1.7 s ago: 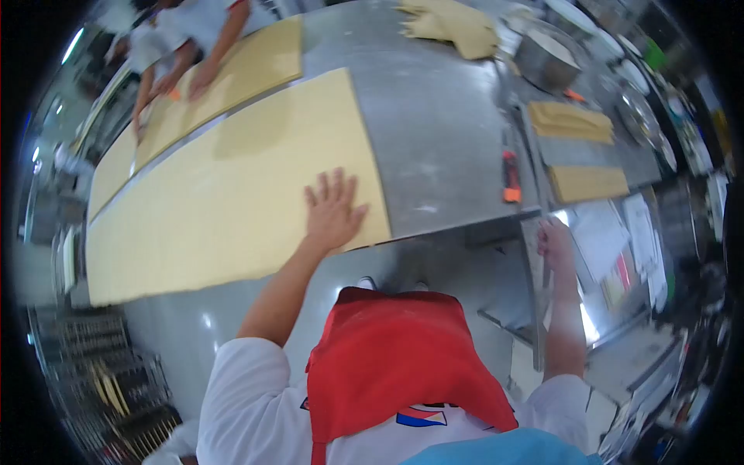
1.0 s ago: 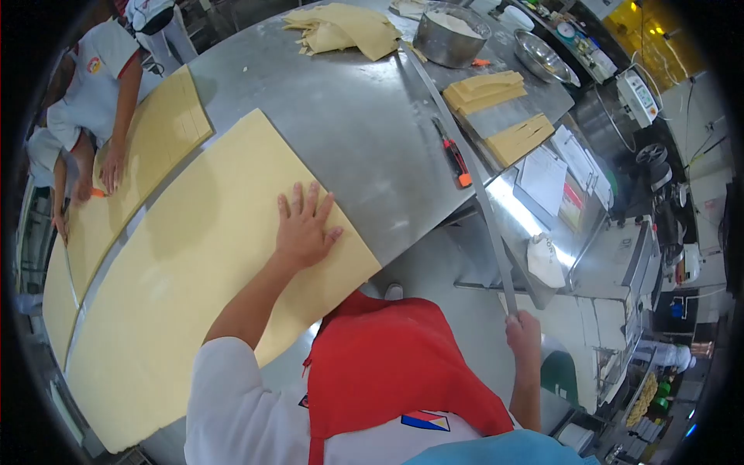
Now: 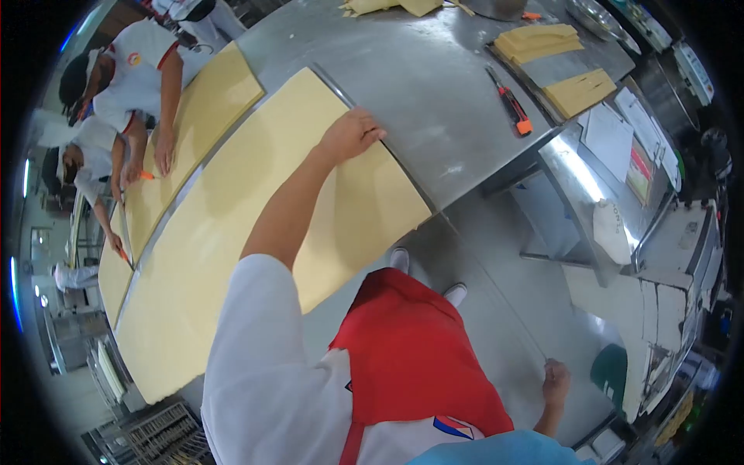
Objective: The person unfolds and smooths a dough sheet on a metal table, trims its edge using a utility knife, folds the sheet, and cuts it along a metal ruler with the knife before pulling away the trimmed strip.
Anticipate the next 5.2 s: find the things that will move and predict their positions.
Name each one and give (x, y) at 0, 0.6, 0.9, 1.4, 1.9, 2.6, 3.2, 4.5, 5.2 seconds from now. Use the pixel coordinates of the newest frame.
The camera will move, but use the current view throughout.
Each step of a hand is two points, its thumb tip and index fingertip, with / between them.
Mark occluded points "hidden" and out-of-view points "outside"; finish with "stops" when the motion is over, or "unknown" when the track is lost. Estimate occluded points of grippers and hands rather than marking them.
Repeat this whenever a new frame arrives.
long metal ruler: (442, 214) (433, 220) (423, 214) (414, 226) (409, 217) (407, 228) (420, 189) (488, 161) (252, 384)
orange and black utility knife: (511, 105) (511, 105) (511, 105) (511, 105) (511, 105) (511, 105) (511, 105) (582, 200) (465, 324)
left hand: (385, 135)/(375, 132) (365, 126)/(358, 128) (362, 129)/(351, 129) (344, 114)/(336, 116) (332, 108)/(325, 109) (327, 113)/(319, 116) (308, 101)/(294, 90) (497, 165)/(509, 180) (312, 406)/(327, 397)
right hand: (549, 368)/(548, 364) (503, 325)/(504, 315) (499, 329)/(498, 319) (491, 343)/(494, 335) (496, 335)/(498, 328) (494, 338)/(497, 331) (501, 300)/(504, 297) (582, 218)/(588, 211) (463, 353)/(470, 345)

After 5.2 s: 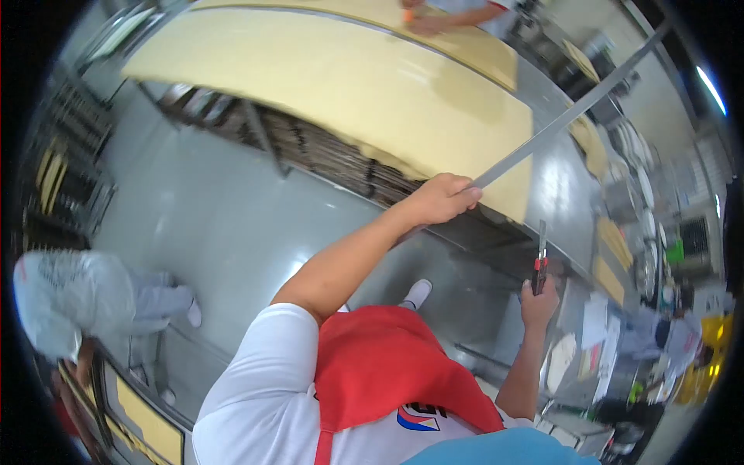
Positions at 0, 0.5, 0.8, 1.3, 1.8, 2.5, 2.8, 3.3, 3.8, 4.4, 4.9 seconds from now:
long metal ruler: (541, 137) (200, 77) (141, 74) (127, 89) (109, 88) (117, 78) (121, 77) (124, 71) (125, 72) (124, 72) (137, 67)
orange and black utility knife: (539, 270) (384, 167) (280, 90) (177, 65) (162, 58) (165, 30) (169, 28) (169, 28) (174, 29) (172, 28) (179, 23)
left hand: (481, 192)/(469, 206) (198, 122)/(207, 136) (137, 119)/(145, 131) (124, 134)/(125, 144) (100, 113)/(98, 121) (101, 98)/(99, 103) (103, 97)/(100, 102) stops
right hand: (528, 283)/(538, 280) (375, 175)/(382, 159) (271, 92)/(273, 81) (171, 69)/(170, 64) (159, 56)/(156, 55) (164, 27)/(160, 28) (167, 27)/(164, 28) (167, 26)/(165, 27) (172, 27)/(171, 27) (169, 28)/(166, 26) (178, 21)/(176, 17)

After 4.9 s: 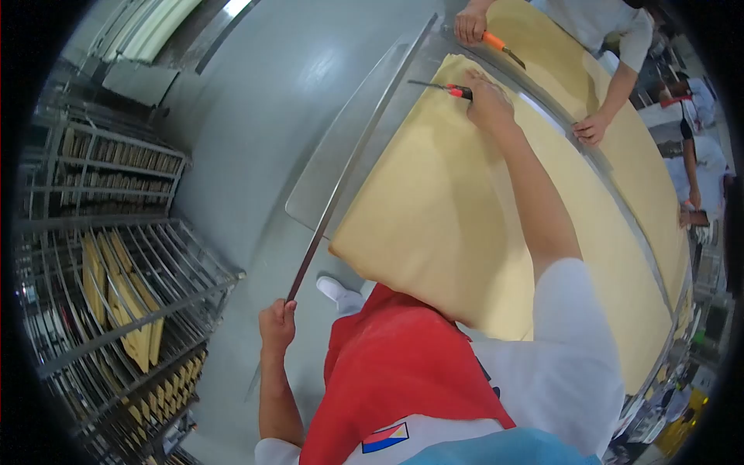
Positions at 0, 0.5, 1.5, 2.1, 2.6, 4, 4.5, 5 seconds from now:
long metal ruler: (337, 192) (277, 189) (273, 22) (307, 148) (405, 111) (569, 102) (578, 112) (579, 121)
orange and black utility knife: (457, 91) (464, 73) outside outside (233, 353) (488, 100) (510, 109) (518, 117)
left hand: (295, 302)/(289, 313) (235, 285)/(237, 291) (231, 104)/(221, 111) (239, 87)/(257, 82) (388, 109)/(403, 113) (449, 8)/(454, 9) (451, 10)/(457, 9) (453, 13)/(459, 14)
right hand: (475, 99)/(460, 74) (449, 89)/(451, 75) unknown

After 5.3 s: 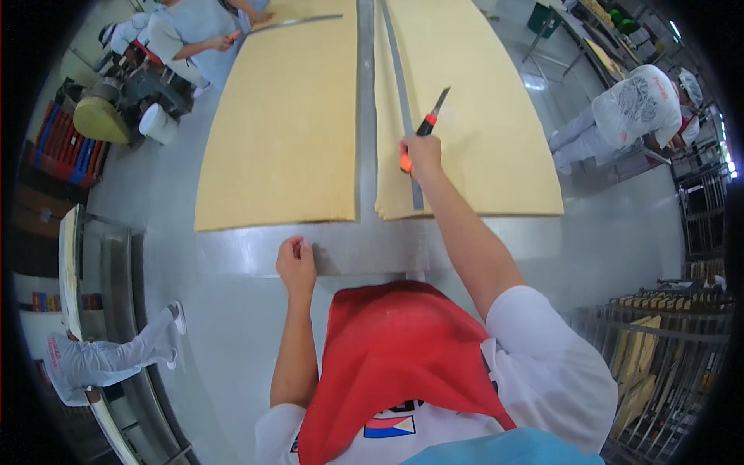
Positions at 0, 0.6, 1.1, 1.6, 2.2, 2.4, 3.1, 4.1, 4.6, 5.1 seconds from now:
long metal ruler: (400, 79) (403, 100) (416, 129) (427, 151) (414, 157) (410, 160) (434, 203) (410, 152) stops
orange and black utility knife: (425, 128) (428, 134) (493, 161) (518, 224) (523, 285) (521, 326) (544, 355) (535, 371) (532, 353) (519, 347)
left hand: (306, 241)/(301, 236) (411, 178)/(409, 183) (409, 183)/(404, 185) (409, 183)/(401, 188) (421, 185)/(402, 182) (421, 185)/(403, 184) (422, 191)/(410, 196) (378, 186)/(366, 185) (357, 235)/(350, 238) (358, 230)/(351, 234)
right hand: (404, 141)/(405, 146) (406, 137)/(406, 138) (471, 161)/(470, 152) (497, 224)/(497, 214) (507, 283)/(510, 272) (506, 321)/(509, 314) (532, 359)/(537, 353) (522, 375)/(526, 370) (521, 364)/(522, 356) (511, 357)/(510, 348)

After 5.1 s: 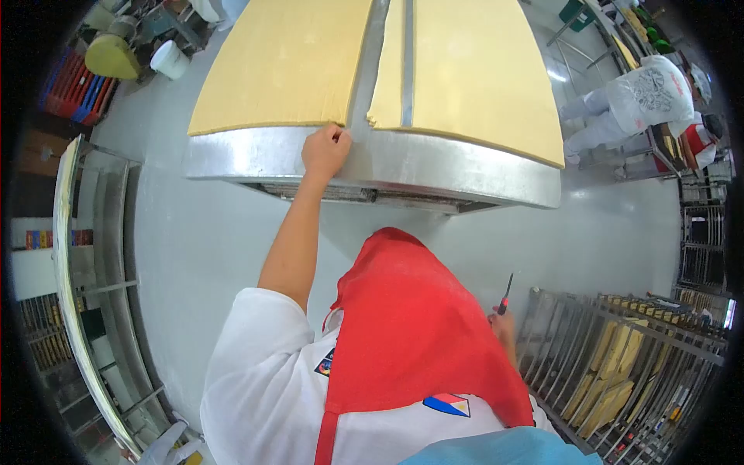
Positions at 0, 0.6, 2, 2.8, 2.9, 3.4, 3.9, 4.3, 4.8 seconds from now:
long metal ruler: (409, 35) (418, 18) (407, 30) stops
orange and black utility knife: (503, 306) (507, 323) (503, 326) (504, 294) (502, 302) (514, 314) (575, 285) (597, 179) (607, 158)
left hand: (348, 134)/(340, 139) (416, 85)/(402, 87) (393, 81)/(380, 90) (380, 140)/(373, 146) (403, 158)/(395, 161) (532, 209)/(524, 206) (552, 151)/(547, 143) (514, 109)/(502, 94) (478, 46)/(459, 40)
right hand: (493, 315)/(494, 306) (495, 333)/(498, 325) (487, 336)/(486, 330) (494, 307)/(495, 295) (493, 315)/(494, 305) (501, 335)/(501, 330) (571, 286)/(572, 284) (598, 188)/(597, 184) (607, 163)/(607, 162)

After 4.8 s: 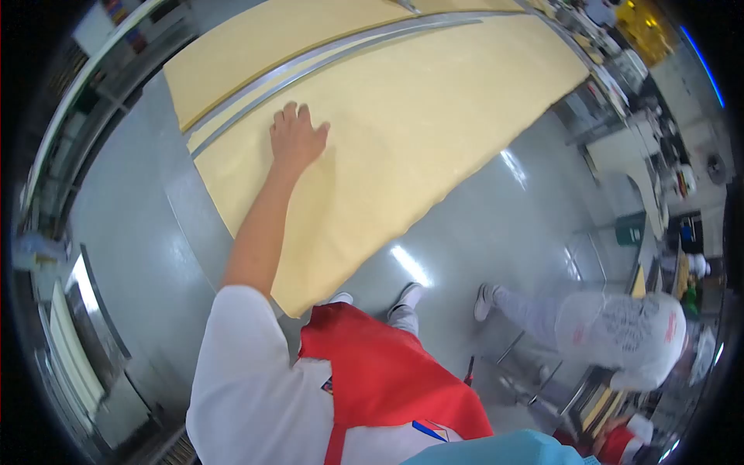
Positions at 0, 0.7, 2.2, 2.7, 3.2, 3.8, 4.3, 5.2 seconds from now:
orange and black utility knife: (468, 377) (523, 142) (207, 130) (224, 114) (318, 55) (396, 25) (432, 18) (475, 14)
left hand: (323, 127)/(303, 109) (312, 86)/(290, 86) (318, 82)/(300, 77) (321, 78)/(300, 79) (318, 73)/(304, 79) (338, 56)/(305, 76) (365, 49)/(332, 67) (402, 41)/(370, 46)
right hand: (462, 381)/(464, 380) (530, 153)/(525, 144) (216, 121)/(199, 129) (230, 105)/(215, 117) (329, 46)/(311, 57) (404, 21)/(392, 26) (438, 16)/(429, 19) (482, 14)/(473, 14)

